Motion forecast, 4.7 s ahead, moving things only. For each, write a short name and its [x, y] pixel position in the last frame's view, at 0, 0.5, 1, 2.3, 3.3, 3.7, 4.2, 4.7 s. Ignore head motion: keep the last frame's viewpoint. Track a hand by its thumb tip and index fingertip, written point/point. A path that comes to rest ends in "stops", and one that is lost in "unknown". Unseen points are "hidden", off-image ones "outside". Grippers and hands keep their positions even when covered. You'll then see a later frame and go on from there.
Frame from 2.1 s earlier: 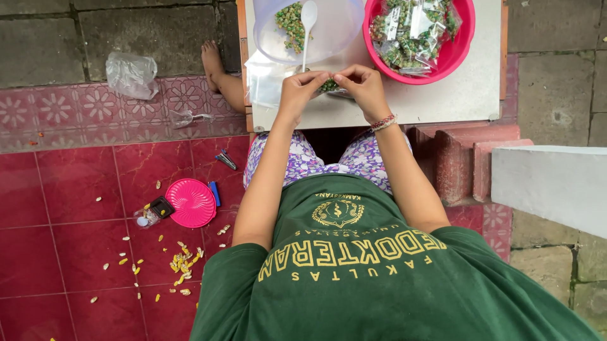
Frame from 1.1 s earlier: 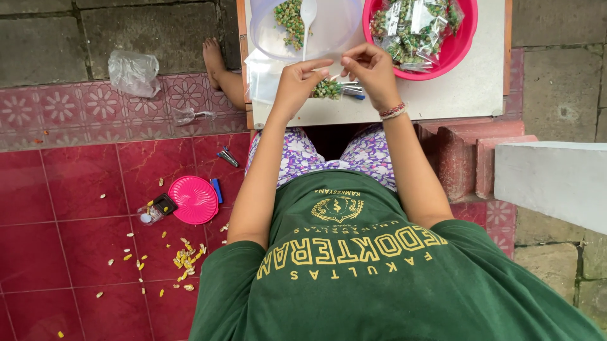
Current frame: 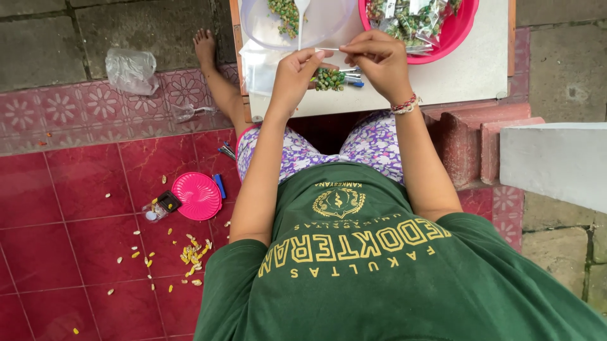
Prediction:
small clear plastic bag of green peas: [328, 74] [324, 71] [323, 72] [325, 62] [326, 64] [328, 66] [330, 68] [326, 71]
right hand: [352, 52]/[341, 49] [344, 49]/[341, 36] [342, 53]/[336, 49] [340, 52]/[343, 32] [345, 46]/[346, 30] [345, 52]/[349, 34] [338, 53]/[338, 51] [335, 58]/[335, 55]

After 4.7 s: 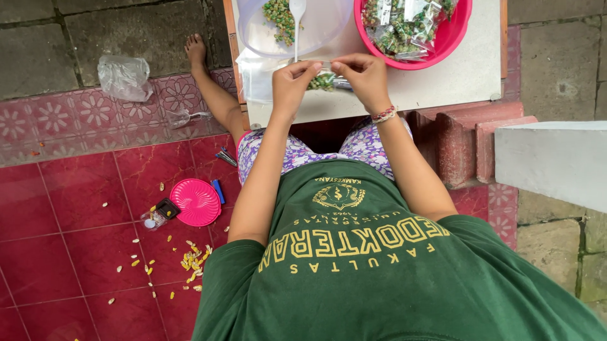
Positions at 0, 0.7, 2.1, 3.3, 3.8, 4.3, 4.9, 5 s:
blue and silver stapler: [342, 83] [351, 57] [358, 42] [335, 49] [332, 52] [361, 47] [338, 55] [337, 56]
left hand: [320, 65]/[321, 62] [312, 66]/[313, 63] [309, 66]/[310, 59] [318, 82]/[300, 51] [319, 83]/[305, 54] [312, 83]/[311, 72] [321, 84]/[310, 60] [321, 84]/[310, 60]
right hand: [331, 65]/[332, 61] [343, 70]/[349, 58] [351, 50]/[355, 27] [329, 60]/[328, 38] [325, 62]/[325, 41] [356, 55]/[359, 33] [332, 67]/[333, 47] [331, 68]/[331, 47]

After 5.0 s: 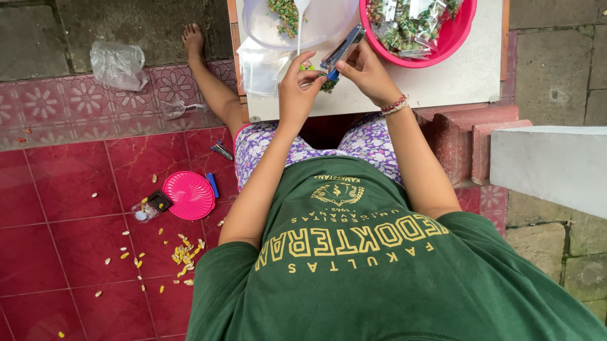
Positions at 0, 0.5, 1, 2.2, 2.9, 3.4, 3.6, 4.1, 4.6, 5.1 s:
blue and silver stapler: [343, 50] [343, 51] [360, 39] [339, 69] stops
small clear plastic bag: hidden hidden hidden [265, 67] [264, 67] [290, 68] [299, 72] [312, 77] stops
left hand: [325, 79]/[315, 53] [327, 79]/[318, 54] [317, 77]/[315, 64] [272, 80]/[267, 64] [259, 72]/[260, 59] [271, 72]/[288, 61] [284, 72]/[303, 61] [306, 84]/[309, 82] [309, 80]/[309, 78] [316, 84]/[313, 78]
right hand: [336, 63]/[337, 42] [334, 63]/[334, 45] [351, 45]/[359, 23] [432, 22]/[454, 5] [379, 41]/[382, 25] [304, 69]/[308, 54] [310, 64]/[318, 65] [325, 64]/[324, 66] [327, 67]/[331, 68] [325, 81]/[328, 71]

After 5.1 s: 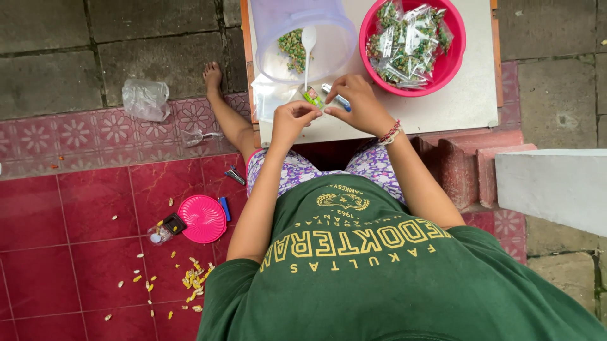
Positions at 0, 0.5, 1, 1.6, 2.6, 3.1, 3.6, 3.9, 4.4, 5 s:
small clear plastic bag: [320, 105] [319, 97] [324, 130] [317, 111] [292, 108] [291, 109] [291, 111] [289, 109] [286, 99] [300, 81]
white plastic spoon: [308, 51] [308, 51] [308, 51] [308, 51] [306, 55] [326, 59] [326, 57] [306, 61] [315, 54] [337, 64]
left hand: [321, 114]/[319, 108] [319, 109]/[317, 102] [319, 132]/[318, 127] [317, 122]/[320, 103] [292, 117]/[288, 108] [295, 118]/[292, 107] [293, 118]/[290, 108] [291, 116]/[289, 107] [292, 104]/[284, 86] [300, 90]/[292, 70]
right hand: [329, 111]/[331, 102] [333, 103]/[335, 99] [339, 144]/[335, 132] [323, 124]/[323, 122] [310, 85]/[306, 86] [325, 79]/[319, 78] [322, 78]/[321, 80] [327, 71]/[315, 76] [351, 64]/[337, 61] [391, 59]/[376, 62]

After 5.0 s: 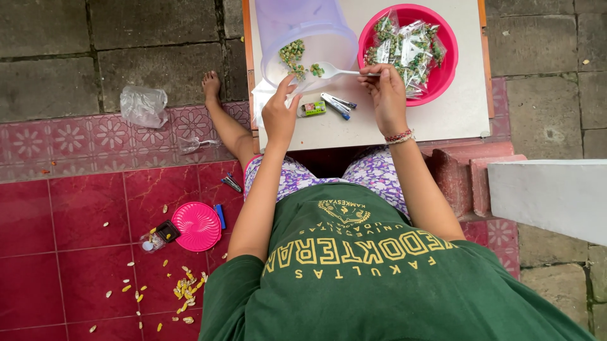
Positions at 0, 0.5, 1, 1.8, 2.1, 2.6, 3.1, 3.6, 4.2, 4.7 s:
small clear plastic bag: [300, 87] [304, 84] [300, 85] [282, 100] [281, 104] [286, 100] [294, 84] [297, 77] [290, 81] [281, 104]
white plastic spoon: [337, 71] [332, 72] [331, 51] [306, 43] [308, 46] [299, 54] [327, 60] [331, 70] [316, 44] [311, 45]
left hand: [300, 96]/[293, 76] [302, 90]/[299, 72] [301, 96]/[295, 79] [281, 97]/[271, 81] [281, 98]/[273, 82] [284, 95]/[274, 79] [294, 91]/[282, 71] [301, 89]/[289, 67] [292, 95]/[279, 77] [275, 101]/[269, 88]
right hand: [388, 68]/[373, 70] [367, 53]/[353, 60] [349, 33]/[338, 37] [317, 51]/[309, 41] [319, 43]/[310, 39] [321, 61]/[315, 57] [359, 76]/[352, 68] [366, 84]/[356, 77] [330, 65]/[319, 50] [329, 55]/[320, 45]

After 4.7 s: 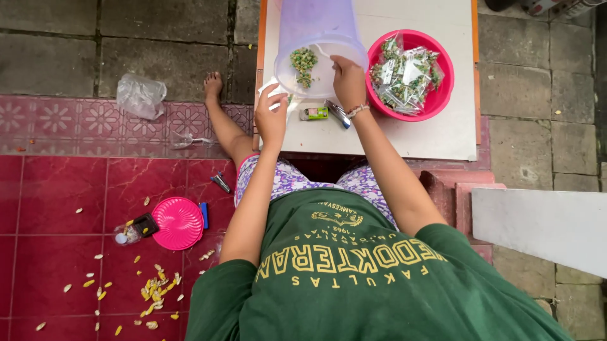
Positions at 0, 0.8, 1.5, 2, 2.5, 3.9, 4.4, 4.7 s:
small clear plastic bag: [288, 102] [295, 103] [306, 100] [308, 80] [306, 75] [293, 97] [302, 89] [303, 88]
white plastic spoon: [323, 53] [326, 72] [343, 71] [344, 66] [339, 56] [318, 72] [334, 71] [335, 75]
left hand: [283, 99]/[279, 86] [291, 100]/[285, 93] [311, 103]/[307, 82] [311, 95]/[306, 68] [310, 90]/[305, 63] [300, 104]/[295, 93] [307, 97]/[304, 87] [309, 96]/[303, 78]
right hand: [338, 66]/[331, 55] [348, 85]/[347, 77] [375, 79]/[368, 71] [379, 73]/[371, 64] [375, 64]/[362, 55] [339, 90]/[335, 83] [363, 87]/[357, 81] [370, 84]/[361, 80]

